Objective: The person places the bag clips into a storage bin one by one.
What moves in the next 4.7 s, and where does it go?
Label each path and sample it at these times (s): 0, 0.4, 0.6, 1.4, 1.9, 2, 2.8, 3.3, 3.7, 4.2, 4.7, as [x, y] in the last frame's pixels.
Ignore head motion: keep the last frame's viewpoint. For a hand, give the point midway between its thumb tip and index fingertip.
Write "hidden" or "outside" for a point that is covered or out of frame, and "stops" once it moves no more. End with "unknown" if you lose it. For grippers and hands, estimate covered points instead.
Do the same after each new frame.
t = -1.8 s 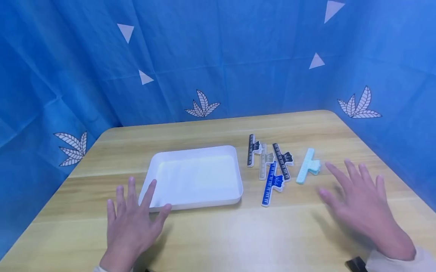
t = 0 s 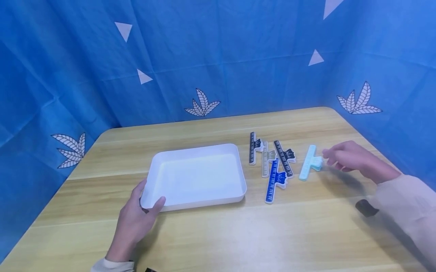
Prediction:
right hand: [322, 155] [322, 161] [323, 163] [322, 167] [321, 167] [321, 166] [319, 164] [317, 161] stops

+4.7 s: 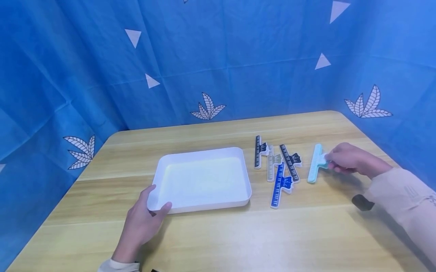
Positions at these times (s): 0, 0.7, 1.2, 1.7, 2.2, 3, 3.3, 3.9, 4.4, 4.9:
light turquoise bag clip: [317, 162] [315, 160] [314, 158] [313, 157] [313, 155] [308, 154] [306, 152] [302, 152] [296, 152] [293, 152]
right hand: [324, 163] [322, 159] [321, 157] [320, 156] [319, 154] [314, 152] [311, 151] [307, 150] [301, 150] [298, 150]

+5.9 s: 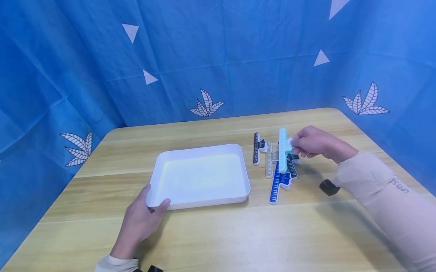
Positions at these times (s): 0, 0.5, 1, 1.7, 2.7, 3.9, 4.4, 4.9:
light turquoise bag clip: [284, 149] [280, 148] [276, 148] [269, 146] [260, 148] [247, 152] [242, 154] [238, 157]
right hand: [290, 147] [287, 146] [282, 145] [275, 143] [265, 144] [251, 147] [245, 149] [242, 151]

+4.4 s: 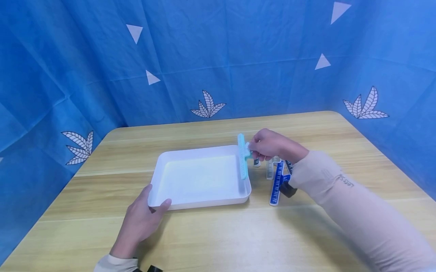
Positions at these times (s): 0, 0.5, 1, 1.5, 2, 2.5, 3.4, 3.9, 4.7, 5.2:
light turquoise bag clip: [244, 156] [240, 158] [238, 160] [237, 162] [236, 163] [235, 165] [235, 168] [234, 169] stops
right hand: [247, 150] [244, 152] [241, 155] [240, 156] [238, 157] [237, 159] [238, 162] [237, 162] [236, 164] [234, 166]

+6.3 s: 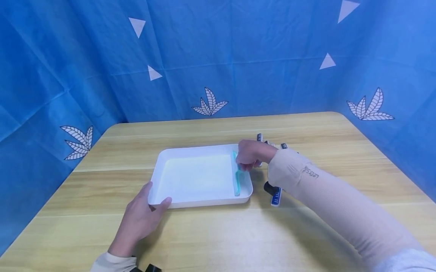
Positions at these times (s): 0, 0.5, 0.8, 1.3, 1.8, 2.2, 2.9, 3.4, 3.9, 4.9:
right hand: [238, 166] [241, 169] [242, 170] [242, 170] [242, 167] [245, 165] [255, 163] [258, 161] [262, 159] [277, 157]

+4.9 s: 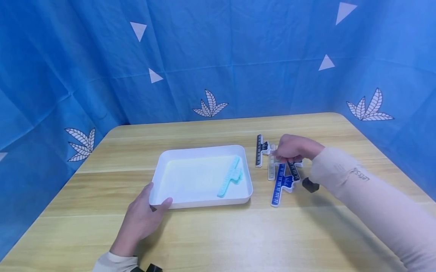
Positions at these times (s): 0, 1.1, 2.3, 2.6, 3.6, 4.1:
right hand: [276, 158] [288, 158] [300, 158] [302, 157] [303, 162] [303, 161]

